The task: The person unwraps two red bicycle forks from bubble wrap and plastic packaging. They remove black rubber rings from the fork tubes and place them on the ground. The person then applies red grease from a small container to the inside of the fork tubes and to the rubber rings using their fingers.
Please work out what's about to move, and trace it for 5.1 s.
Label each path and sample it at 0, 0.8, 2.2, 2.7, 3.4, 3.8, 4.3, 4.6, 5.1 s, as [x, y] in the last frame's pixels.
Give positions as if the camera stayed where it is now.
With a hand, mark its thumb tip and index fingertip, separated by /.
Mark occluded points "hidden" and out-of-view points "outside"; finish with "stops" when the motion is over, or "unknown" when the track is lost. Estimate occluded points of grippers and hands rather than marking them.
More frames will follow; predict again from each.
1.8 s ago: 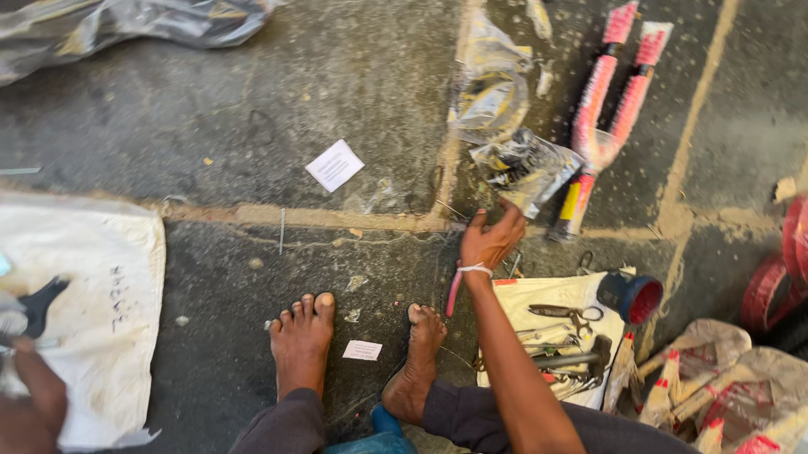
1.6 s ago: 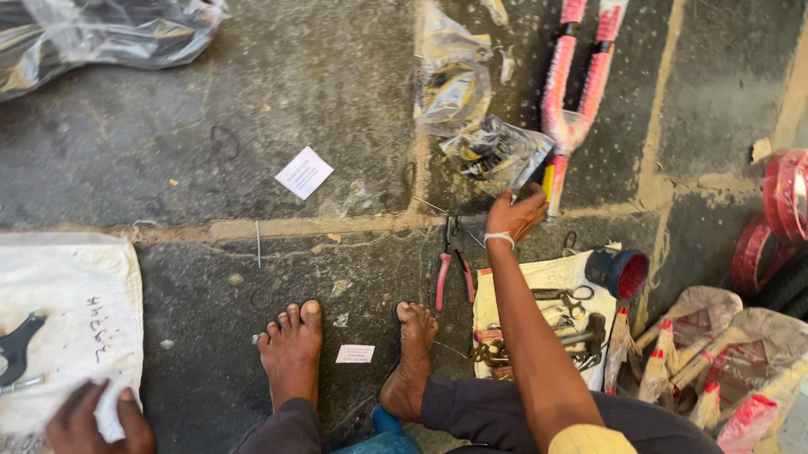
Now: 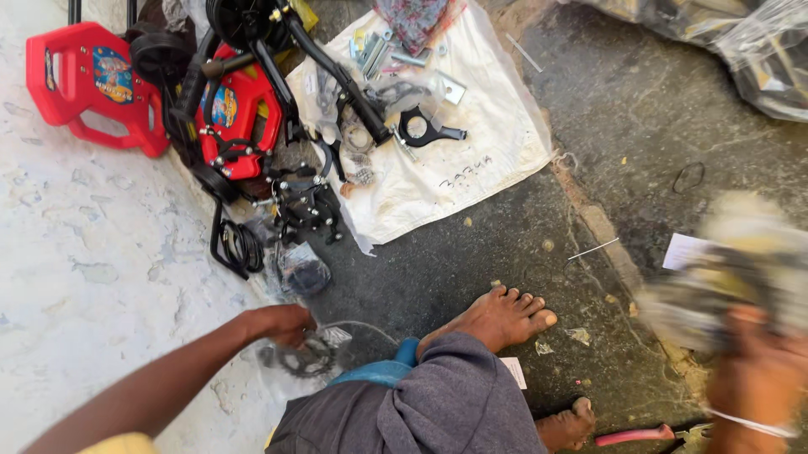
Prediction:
left hand: [296, 352]/[311, 352] [530, 346]/[532, 334] unknown
right hand: [734, 308]/[763, 291] outside unknown

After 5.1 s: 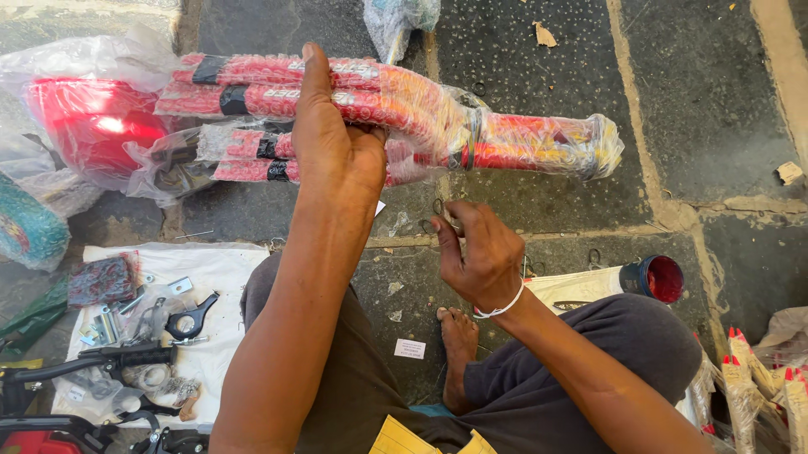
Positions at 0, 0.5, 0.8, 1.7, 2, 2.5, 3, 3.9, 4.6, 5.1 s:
red bicycle fork with bubble-wrapped legs: [404, 101] [391, 113] [402, 125] [381, 144] [389, 197] [331, 136] [298, 102] [287, 183] [262, 180] [198, 119]
red bicycle fork with bubble-wrapped legs: [398, 161] [389, 168] [395, 177] [374, 188] [419, 178] [338, 178] [298, 142] hidden hidden [209, 165]
clear plastic wrap with yellow label: [524, 143] [516, 159] [526, 175] [389, 262] [512, 156] [434, 317] [494, 212] [423, 189] [489, 157] [419, 211]
left hand: [305, 51]/[329, 50] [301, 58]/[326, 59] [302, 62]/[328, 63] [305, 95]/[317, 107] [337, 66]/[348, 81] [271, 66]/[281, 81] [153, 67]/[200, 66] [217, 75]/[248, 101] [181, 67]/[191, 87] [42, 140]/[84, 115]
right hand: [436, 218]/[446, 207] [443, 209]/[444, 201] [475, 200]/[494, 165] [407, 344]/[399, 336] [607, 152]/[582, 135] [665, 447]/outside [604, 177]/[590, 186] [471, 185]/[464, 201] [641, 120]/[634, 132] [545, 243]/[564, 202]

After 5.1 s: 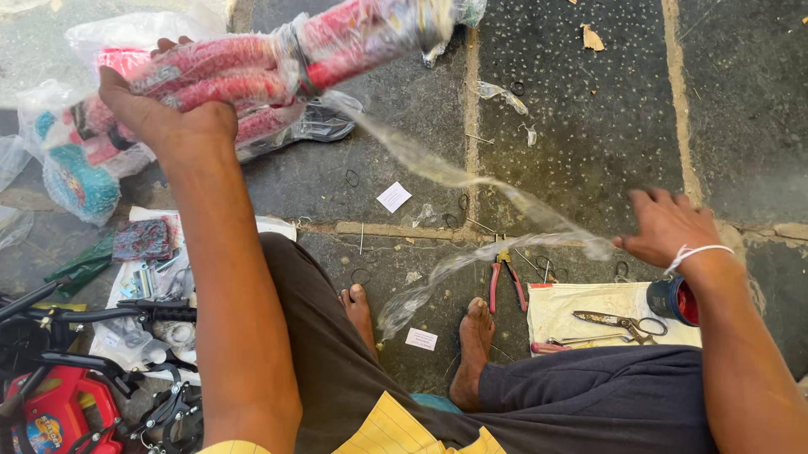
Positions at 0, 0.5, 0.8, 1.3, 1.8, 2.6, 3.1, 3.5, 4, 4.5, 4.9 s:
red bicycle fork with bubble-wrapped legs: [252, 61] [337, 78] [289, 100] [293, 112] [329, 158] [325, 134] [348, 114] [311, 117] [339, 125] [290, 113] [288, 165]
red bicycle fork with bubble-wrapped legs: [259, 111] [332, 120] [295, 145] [291, 140] [359, 124] [376, 101] [390, 83] [360, 98] [390, 118] [341, 97] [343, 138]
clear plastic wrap with yellow label: [467, 183] [424, 218] [450, 154] [517, 155] [507, 158] [452, 236] [461, 222] [442, 237] [440, 245] [415, 239] [404, 272]
left hand: [104, 68]/[144, 45] [174, 14]/[224, 28] [170, 2]/[203, 32] [141, 1]/[184, 31] [177, 14]/[229, 55] [47, 5]/outside outside [212, 17]/[268, 3] [257, 18]/[312, 16] [195, 29]/outside [159, 53]/[208, 52]
right hand: [601, 234]/[630, 192] [414, 178]/[401, 154] [520, 154]/[515, 190] [608, 114]/[593, 134] [602, 107]/[587, 120] [514, 163]/[478, 143] [434, 273]/[416, 209] [485, 223]/[472, 223] [458, 251]/[449, 196] [451, 269]/[444, 247] [428, 264]/[426, 225]

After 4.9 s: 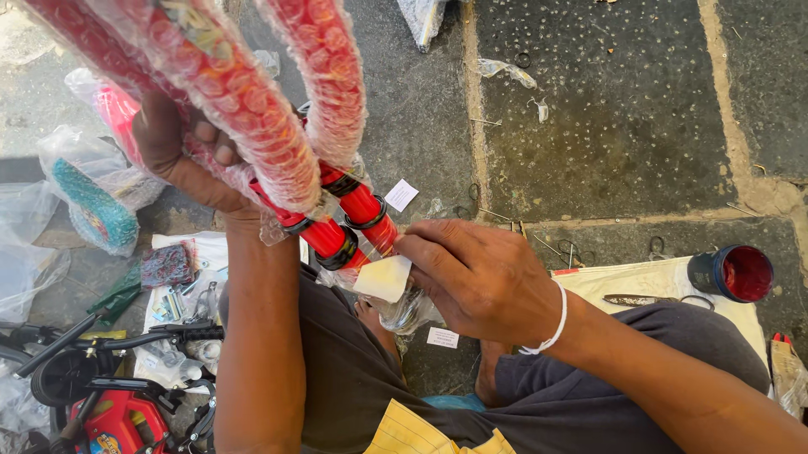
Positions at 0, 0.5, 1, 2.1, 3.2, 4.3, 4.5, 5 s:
red bicycle fork with bubble-wrapped legs: [278, 192] [303, 137] [348, 120] [294, 91] [171, 112] [242, 97] [230, 102] [195, 124]
red bicycle fork with bubble-wrapped legs: [328, 158] [348, 118] [369, 97] [307, 122] [194, 139] [269, 128] [252, 136] [208, 152]
clear plastic wrap with yellow label: [394, 288] [406, 275] [402, 249] [413, 189] [371, 160] [462, 131] [440, 164] [722, 116]
left hand: [143, 104]/[185, 98] [219, 60]/[234, 40] [275, 62]/[270, 45] [174, 67]/[198, 54] [46, 119]/[78, 116] [131, 74]/[136, 61] [129, 85]/[139, 70] [51, 76]/[65, 73]
right hand: [418, 278]/[407, 240] [418, 269]/[416, 265] [405, 307]/[406, 293] [441, 184]/[438, 180] [554, 223]/[564, 208] [525, 138]/[509, 133] [483, 216]/[478, 215] [660, 179]/[648, 169]

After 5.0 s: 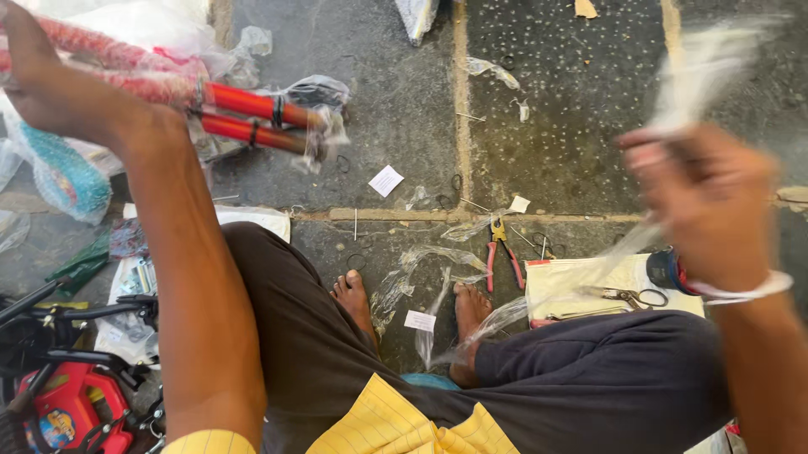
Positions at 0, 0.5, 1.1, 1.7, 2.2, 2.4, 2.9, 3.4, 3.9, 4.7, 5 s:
red bicycle fork with bubble-wrapped legs: [170, 88] [226, 89] [241, 94] [259, 86] [205, 128] [173, 172] [295, 167] [423, 161] [406, 191] [412, 162] [412, 162]
red bicycle fork with bubble-wrapped legs: [183, 120] [233, 124] [248, 130] [263, 124] [211, 162] [173, 196] [287, 183] [426, 156] [418, 184] [423, 153] [423, 153]
clear plastic wrap with yellow label: [682, 107] [340, 184] [347, 220] [431, 266] [598, 135] [487, 191] [462, 268] [553, 120] [476, 109] [466, 170] [489, 164]
left hand: [10, 13]/[24, 14] [62, 5]/outside [126, 7]/[152, 30] [125, 21]/[158, 23] [181, 89]/[200, 78] [245, 130]/[252, 128] [314, 120]/[309, 125] [403, 139]/[402, 131] [388, 164]/[369, 169] [434, 131]/[445, 148] [471, 157]/[483, 158]
right hand: [628, 163]/[618, 154] [380, 189]/[350, 161] [383, 189]/[372, 173] [493, 286]/[479, 276] [620, 135]/[624, 123] [509, 196]/[507, 179] [489, 254]/[491, 238] [568, 129]/[575, 119] [474, 116]/[475, 99] [470, 166]/[457, 172] [484, 141]/[476, 165]

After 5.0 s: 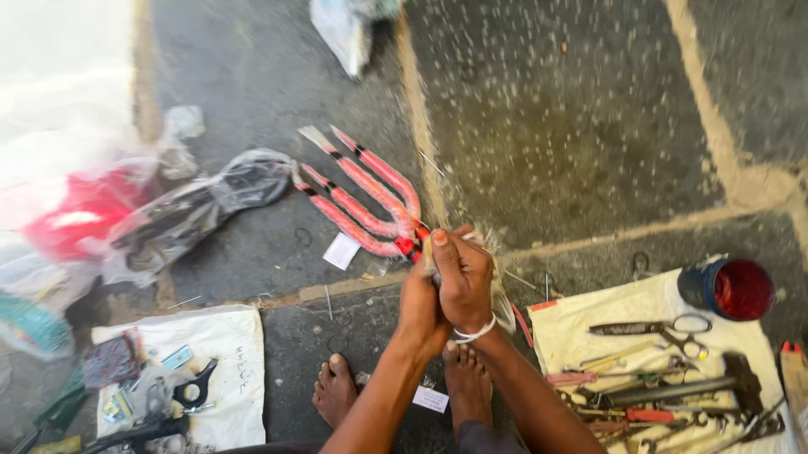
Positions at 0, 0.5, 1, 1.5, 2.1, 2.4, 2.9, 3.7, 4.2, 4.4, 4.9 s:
red bicycle fork with bubble-wrapped legs: [388, 236] [388, 236] [388, 236] [388, 236] [388, 236] [365, 229] [362, 261] [239, 362] [266, 325] [268, 355] [281, 331]
clear plastic wrap with yellow label: [454, 255] [367, 310] hidden hidden hidden hidden hidden hidden hidden hidden hidden
left hand: [429, 245]/[451, 234] [333, 328]/[338, 294] [406, 317]/[418, 309] [413, 374]/[410, 367] [314, 448]/[306, 438] outside [163, 270]/[159, 234] outside outside outside outside/[93, 387]
right hand: [438, 235]/[437, 257] [371, 281]/[340, 276] [349, 422]/[354, 326] outside/[377, 429] [448, 319]/[457, 277] [411, 264]/[422, 247] [387, 297]/[391, 287] [323, 358]/[311, 338] [334, 328]/[334, 310] [334, 343]/[327, 322] [340, 329]/[338, 315]

